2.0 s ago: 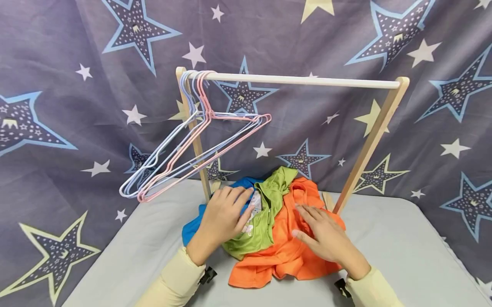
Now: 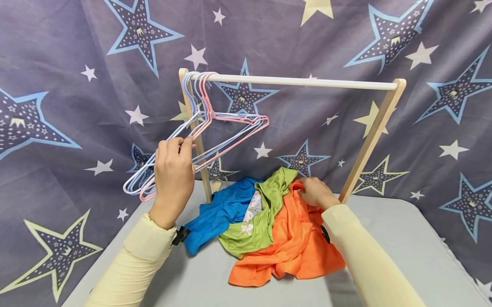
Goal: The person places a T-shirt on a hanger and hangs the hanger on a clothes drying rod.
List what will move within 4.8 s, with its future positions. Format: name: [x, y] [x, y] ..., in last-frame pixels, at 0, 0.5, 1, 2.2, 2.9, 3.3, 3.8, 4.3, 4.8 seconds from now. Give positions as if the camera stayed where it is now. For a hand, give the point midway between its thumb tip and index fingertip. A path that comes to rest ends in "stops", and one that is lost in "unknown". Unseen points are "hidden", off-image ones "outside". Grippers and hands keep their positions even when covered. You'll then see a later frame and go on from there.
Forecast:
pink wire hanger: [211, 121] [216, 119] [223, 119] [242, 134] [250, 157] [252, 166] [255, 172] [253, 172] [251, 173]
left hand: [186, 141] [190, 140] [196, 137] [213, 154] [222, 173] [225, 180] [227, 185] stops
right hand: [290, 186] [293, 188] [295, 192] [299, 189] [303, 179] [306, 173] [308, 169] [299, 174] [293, 176]

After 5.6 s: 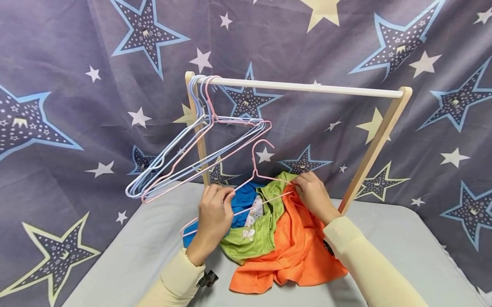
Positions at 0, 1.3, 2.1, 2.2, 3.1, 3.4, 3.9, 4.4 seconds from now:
right hand: [286, 183] [286, 180] [294, 173] [294, 176] [292, 177] [285, 175] [277, 179] [269, 178]

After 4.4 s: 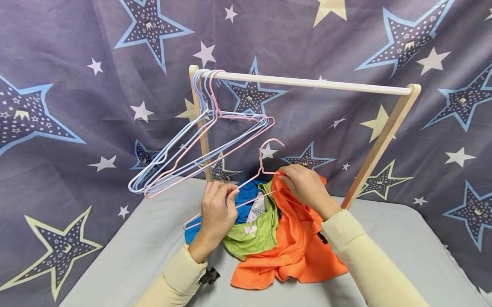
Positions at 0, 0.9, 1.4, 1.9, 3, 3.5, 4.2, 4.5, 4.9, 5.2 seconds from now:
pink wire hanger: [261, 174] [264, 173] [267, 167] [269, 167] [273, 167] [283, 160] [299, 156] [305, 155] [312, 154] [311, 157]
orange T-shirt: [297, 235] [296, 234] [296, 233] [299, 235] [303, 236] [303, 231] [290, 229] [287, 225] stops
left hand: [232, 188] [235, 187] [250, 185] [285, 212] [291, 230] [284, 228] [259, 219] [251, 213] [241, 210] [237, 206]
right hand: [272, 174] [267, 173] [271, 168] [272, 167] [276, 168] [284, 162] [297, 159] [303, 159] [309, 159] [310, 160]

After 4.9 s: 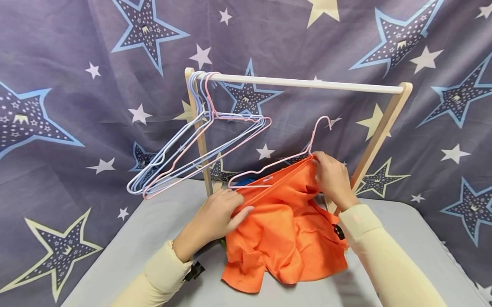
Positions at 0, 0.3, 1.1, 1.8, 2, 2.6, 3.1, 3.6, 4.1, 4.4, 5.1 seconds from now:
pink wire hanger: [308, 153] [308, 156] [302, 160] [303, 159] [305, 159] [301, 160] [297, 162] [289, 165] [291, 161] [290, 159] [279, 161]
orange T-shirt: [282, 224] [280, 224] [280, 227] [278, 226] [279, 226] [278, 226] [277, 225] [274, 225] [274, 223] [273, 222] [267, 223]
left hand: [238, 209] [234, 206] [243, 201] [235, 188] [234, 191] [233, 191] [234, 184] [240, 183] [238, 181] [235, 181] [237, 173]
right hand: [306, 158] [307, 159] [302, 162] [303, 163] [304, 162] [302, 163] [299, 164] [292, 166] [293, 163] [291, 161] [282, 164]

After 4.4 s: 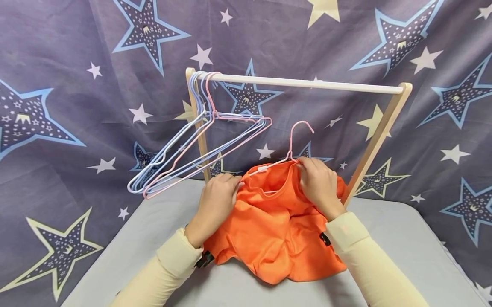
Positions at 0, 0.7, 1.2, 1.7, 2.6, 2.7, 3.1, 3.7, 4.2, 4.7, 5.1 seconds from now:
pink wire hanger: [290, 159] [279, 161] [279, 163] [274, 161] [266, 160] [266, 160] [264, 159] [265, 160] [273, 157] [275, 155] [277, 153]
left hand: [235, 181] [238, 173] [233, 173] [227, 172] [222, 173] [221, 173] [219, 172] [219, 173] [225, 172] [210, 178] [203, 180]
right hand: [291, 161] [282, 164] [281, 166] [285, 170] [295, 171] [295, 172] [302, 174] [292, 174] [298, 170] [301, 170] [304, 168]

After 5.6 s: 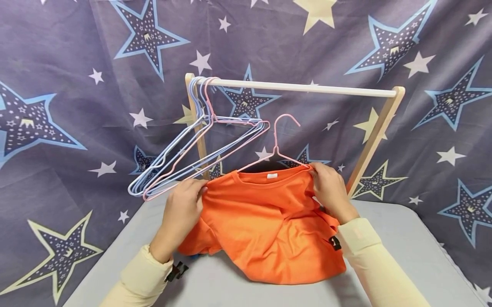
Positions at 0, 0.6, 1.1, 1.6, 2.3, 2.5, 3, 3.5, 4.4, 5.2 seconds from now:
pink wire hanger: [276, 155] [269, 159] [266, 163] [263, 162] [257, 163] [256, 163] [256, 163] [261, 164] [263, 166] [269, 163]
left hand: [202, 184] [226, 174] [222, 177] [220, 176] [215, 178] [215, 178] [215, 180] [219, 181] [220, 181] [226, 180]
right hand: [303, 169] [297, 171] [294, 173] [297, 177] [309, 176] [312, 175] [312, 173] [295, 177] [297, 179] [271, 173]

